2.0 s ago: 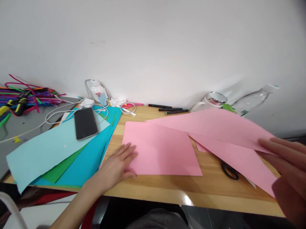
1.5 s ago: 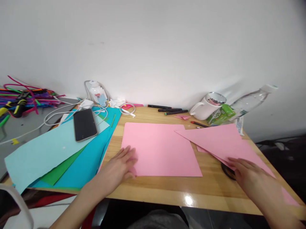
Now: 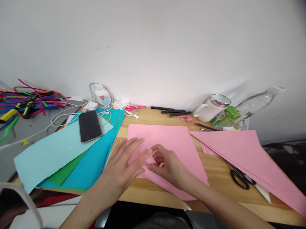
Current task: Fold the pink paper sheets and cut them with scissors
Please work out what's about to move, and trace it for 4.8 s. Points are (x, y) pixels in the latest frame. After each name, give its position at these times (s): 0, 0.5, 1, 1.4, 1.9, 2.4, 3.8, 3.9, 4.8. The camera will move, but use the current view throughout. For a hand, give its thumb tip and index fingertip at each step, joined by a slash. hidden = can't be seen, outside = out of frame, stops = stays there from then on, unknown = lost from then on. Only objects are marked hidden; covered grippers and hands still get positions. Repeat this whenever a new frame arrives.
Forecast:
pink paper sheet: (175, 172) (171, 167) (172, 160) (168, 151) (165, 145) stops
left hand: (140, 166)/(149, 154) (135, 158)/(149, 152) (138, 152)/(149, 146) (133, 151)/(146, 141) (131, 152)/(143, 139) (130, 155)/(142, 141) (131, 151)/(142, 139) (132, 153)/(142, 140) (133, 155)/(142, 141)
right hand: (151, 166)/(149, 157) (161, 153)/(161, 157) (166, 143)/(161, 141) (173, 143)/(166, 139) (173, 142)/(167, 139) (173, 142)/(168, 139) (172, 138)/(173, 141) stops

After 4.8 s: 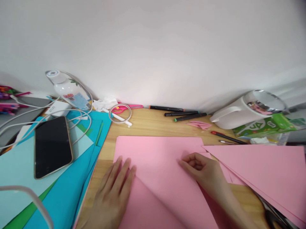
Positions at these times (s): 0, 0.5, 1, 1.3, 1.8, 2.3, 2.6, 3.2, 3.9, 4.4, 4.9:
pink paper sheet: (175, 188) (175, 188) (176, 188) (176, 188) (175, 188) (175, 188) (175, 188) (175, 188) (176, 187) (185, 195) (189, 197)
left hand: (123, 190)/(136, 170) (119, 188)/(136, 169) (120, 189)/(136, 169) (120, 191)/(135, 169) (118, 189)/(136, 170) (117, 186)/(135, 169) (119, 186)/(135, 168) (119, 185)/(135, 169) (122, 184)/(135, 169) (128, 181)/(130, 165) (130, 178)/(130, 162)
right hand: (179, 161)/(183, 165) (180, 161)/(183, 164) (181, 161)/(182, 160) (181, 161)/(182, 160) (181, 161)/(182, 160) (180, 161)/(184, 163) (180, 161)/(184, 164) (180, 160)/(183, 159) (181, 161)/(183, 159) (183, 159)/(182, 155) (184, 159)/(183, 156)

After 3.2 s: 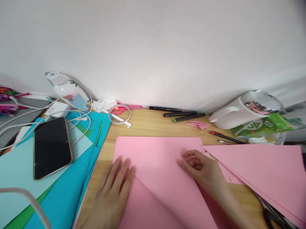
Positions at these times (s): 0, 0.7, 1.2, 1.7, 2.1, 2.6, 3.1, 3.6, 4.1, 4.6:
pink paper sheet: (175, 188) (175, 187) (184, 195) (188, 197) stops
left hand: (119, 186)/(134, 169) (121, 184)/(134, 169) (128, 182)/(129, 165) (129, 178)/(129, 163) (130, 194)/(136, 171) (162, 167)/(169, 167) (165, 187)/(174, 177) (170, 200)/(179, 188) (177, 214)/(186, 192) outside/(195, 215)

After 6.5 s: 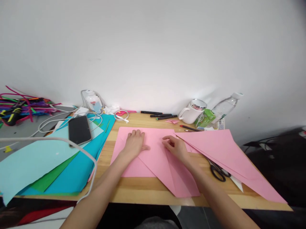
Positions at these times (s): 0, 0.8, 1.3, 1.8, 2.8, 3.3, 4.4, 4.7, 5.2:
pink paper sheet: (164, 162) (158, 139) (141, 132) (142, 137) (125, 132) (94, 120) (140, 140) (142, 135) (143, 135)
folded pink paper triangle: (220, 148) (220, 148) (220, 148) (220, 148) (164, 146) (141, 146) (157, 155) stops
folded pink paper triangle: (250, 174) (250, 174) (250, 174) (250, 174) (187, 153) (168, 146) (174, 158) stops
left hand: (148, 147)/(143, 136) (136, 151)/(140, 143) (132, 125)/(136, 125) (132, 129)/(135, 131) (118, 122)/(123, 121) (98, 118)/(103, 118) (131, 132)/(133, 136) (130, 127)/(132, 127) (128, 127)/(130, 127)
right hand: (165, 141)/(164, 141) (169, 147)/(168, 148) (173, 122)/(169, 126) (166, 129)/(165, 132) unknown

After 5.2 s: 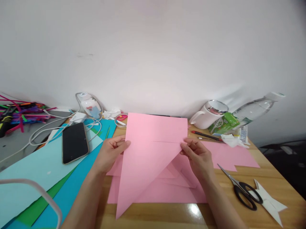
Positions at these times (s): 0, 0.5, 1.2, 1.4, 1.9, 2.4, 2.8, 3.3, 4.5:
pink paper sheet: (150, 150) (148, 151) (149, 150) (149, 150) (150, 150) (151, 151) (156, 153) (163, 168) (165, 181)
left hand: (132, 142)/(134, 140) (131, 142)/(131, 145) (132, 142)/(132, 140) (130, 140)/(130, 136) (129, 142)/(128, 140) (127, 142)/(127, 136) (126, 146)/(128, 139) (131, 160)/(133, 152) (134, 169)/(133, 161)
right hand: (183, 145)/(185, 143) (183, 146)/(185, 142) (182, 146)/(183, 145) (181, 146)/(182, 144) (181, 147)/(183, 142) (187, 148)/(188, 143) (200, 151)/(203, 148) (214, 164)/(210, 159) (221, 170)/(217, 166)

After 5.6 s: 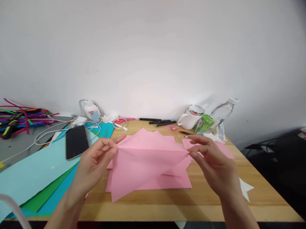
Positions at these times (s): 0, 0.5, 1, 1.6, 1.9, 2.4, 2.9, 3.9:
pink paper sheet: (146, 165) (142, 179) (142, 186) (143, 188) (143, 189) (142, 190) (137, 194) (141, 199)
right hand: (191, 152)/(188, 153) (192, 158)/(188, 159) (172, 169)/(170, 165) (168, 180)/(165, 171) (165, 173)/(163, 175) (165, 179)/(162, 177) (160, 179)/(156, 178) (157, 184)/(156, 187)

